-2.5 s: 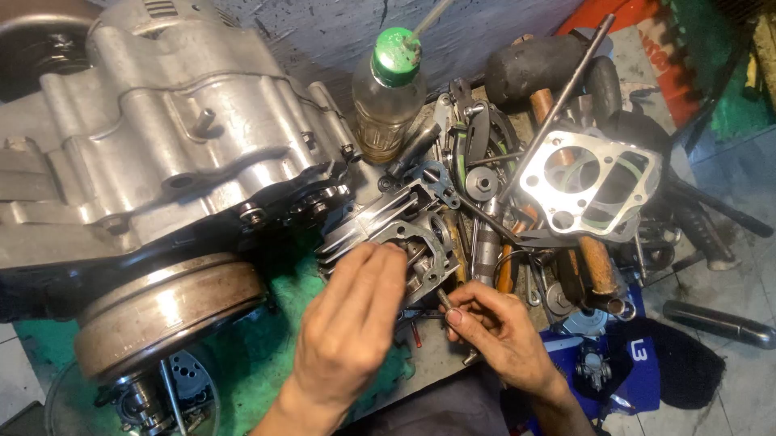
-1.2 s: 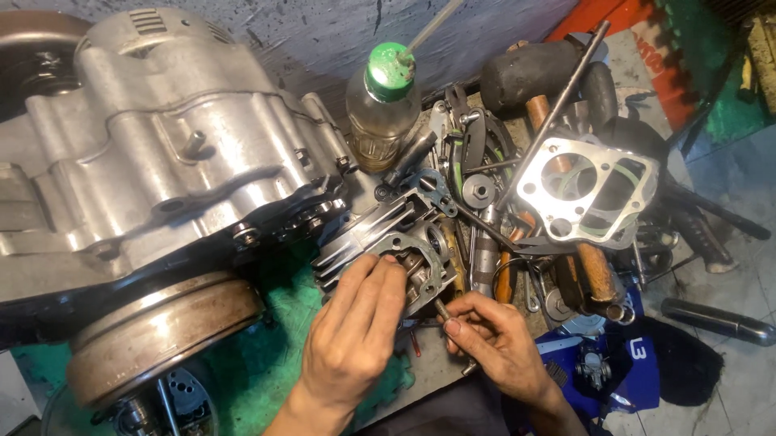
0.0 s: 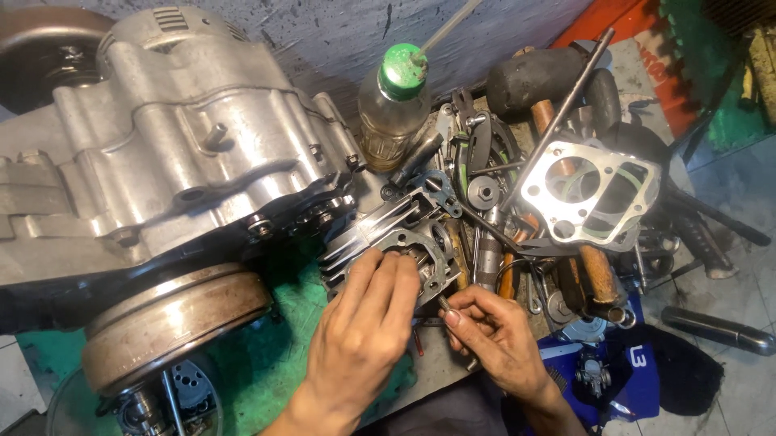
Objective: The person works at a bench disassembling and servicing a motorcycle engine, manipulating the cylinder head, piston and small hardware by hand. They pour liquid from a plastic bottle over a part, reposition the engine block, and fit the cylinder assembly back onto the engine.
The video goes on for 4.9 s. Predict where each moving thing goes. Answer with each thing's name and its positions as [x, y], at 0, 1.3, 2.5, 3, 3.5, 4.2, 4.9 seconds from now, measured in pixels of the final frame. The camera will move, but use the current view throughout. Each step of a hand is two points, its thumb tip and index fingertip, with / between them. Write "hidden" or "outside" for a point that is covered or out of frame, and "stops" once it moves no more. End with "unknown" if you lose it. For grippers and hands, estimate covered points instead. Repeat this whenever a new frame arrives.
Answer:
left hand: [398, 291]/[405, 255] [397, 301]/[413, 253] [380, 284]/[391, 255] [388, 277]/[388, 264] [410, 287]/[399, 264] [412, 287]/[415, 259] [402, 294]/[421, 252]
right hand: [452, 318]/[447, 313] [448, 300]/[438, 307] [452, 302]/[441, 309] [455, 300]/[441, 308] [454, 300]/[438, 310] [451, 309]/[443, 311] [440, 311]/[458, 309]

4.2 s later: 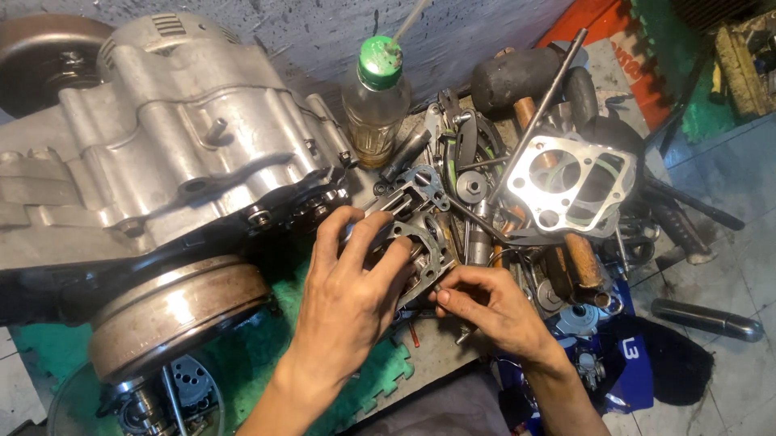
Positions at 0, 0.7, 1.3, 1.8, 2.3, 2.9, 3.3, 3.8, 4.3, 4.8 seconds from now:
left hand: [403, 273]/[405, 246] [394, 281]/[410, 239] [393, 280]/[409, 241] [396, 273]/[408, 242] [395, 279]/[409, 241] [407, 271]/[389, 252] [405, 268]/[393, 252] [404, 266]/[381, 250] [382, 254]/[384, 246] [377, 265]/[385, 245]
right hand: [442, 297]/[435, 300] [432, 300]/[449, 297] [435, 305]/[455, 297] [439, 304]/[446, 297] [434, 297]/[444, 286] [445, 306]/[452, 297] [438, 298]/[446, 287] [443, 293]/[435, 298] stops

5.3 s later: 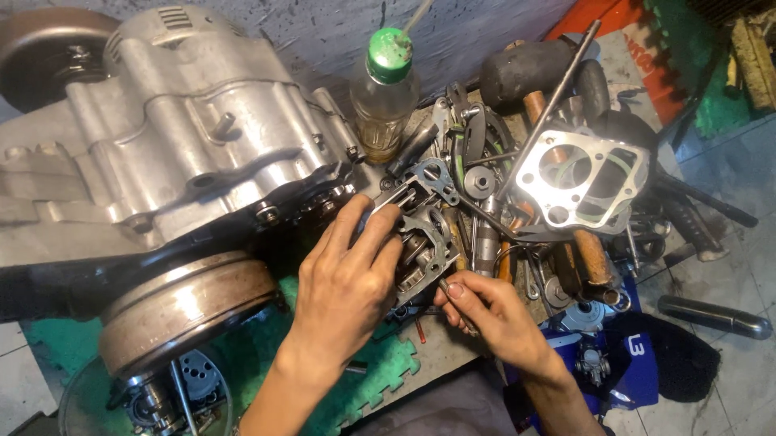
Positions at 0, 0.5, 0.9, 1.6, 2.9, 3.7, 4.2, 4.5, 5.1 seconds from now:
right hand: [451, 291]/[438, 304] [456, 284]/[441, 304] [442, 292]/[453, 281] [442, 293]/[451, 282] [445, 287]/[437, 294] [444, 294]/[451, 282] stops

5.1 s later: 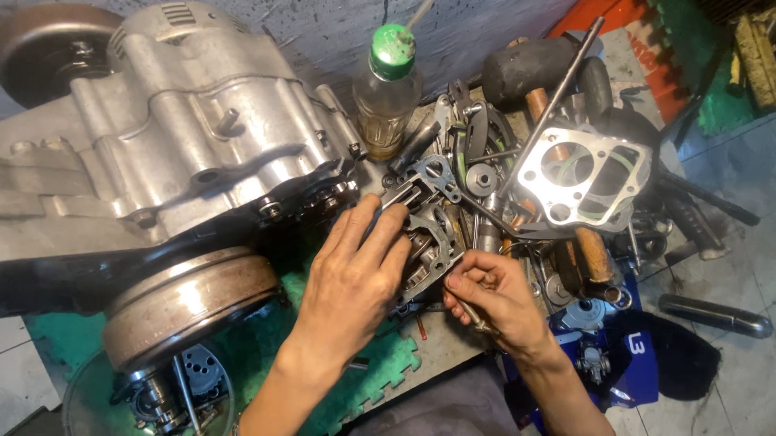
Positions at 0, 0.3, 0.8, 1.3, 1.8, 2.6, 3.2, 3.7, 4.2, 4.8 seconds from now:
right hand: [452, 280]/[450, 284] [450, 283]/[450, 283] [448, 284]/[445, 281] [449, 281]/[443, 286] [447, 289]/[445, 283] [443, 292]/[452, 268] [455, 273]/[443, 296] [446, 287]/[445, 286] [446, 284]/[446, 289] [451, 281]/[446, 279]

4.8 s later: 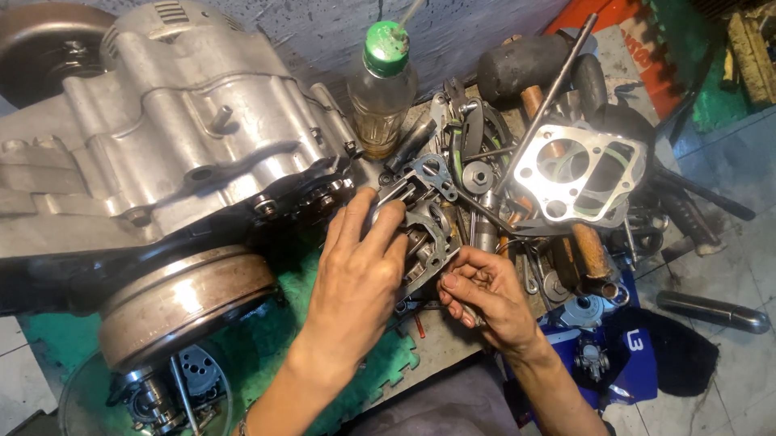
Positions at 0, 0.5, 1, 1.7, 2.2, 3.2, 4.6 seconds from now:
left hand: [393, 257]/[397, 241] [387, 250]/[390, 242] [406, 257]/[402, 235] [405, 282]/[419, 239] [409, 256]/[415, 232] [393, 264]/[399, 230] [399, 247]/[395, 228]

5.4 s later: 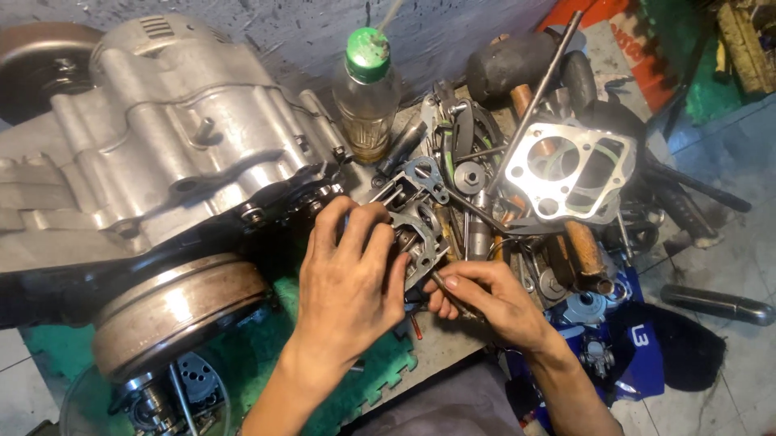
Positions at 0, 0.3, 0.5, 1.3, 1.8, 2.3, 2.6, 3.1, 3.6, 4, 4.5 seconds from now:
finned aluminium cylinder head: [387, 231] [386, 232] [387, 232] [388, 232] [388, 234] [387, 242] [381, 246] [389, 251] stops
long steel bolt: [452, 298] [452, 299] [451, 296] [453, 296] [459, 292] [439, 311] [434, 315] [434, 315] [427, 330] [409, 351] [402, 338]
short shiny steel rocker shaft: [352, 365] [352, 365] [352, 365] [352, 365] [352, 365] hidden hidden hidden [338, 372] [355, 364] [352, 341]
left hand: [400, 257]/[388, 234] [399, 258]/[386, 237] [399, 258]/[388, 236] [399, 257]/[387, 240] [397, 254]/[387, 236] [407, 299]/[348, 237] [384, 315]/[301, 252] [381, 321]/[319, 243] [332, 382]/[332, 343] [347, 372]/[341, 357] [358, 348]/[365, 325]
right hand: [447, 281]/[429, 290] [440, 291]/[443, 291] [445, 281]/[434, 289] [436, 294]/[445, 294] [434, 279]/[442, 274] [419, 326]/[424, 307] [443, 273]/[446, 236] [435, 264]/[447, 233] [422, 331]/[422, 315] [402, 369]/[396, 338] [413, 340]/[416, 311]

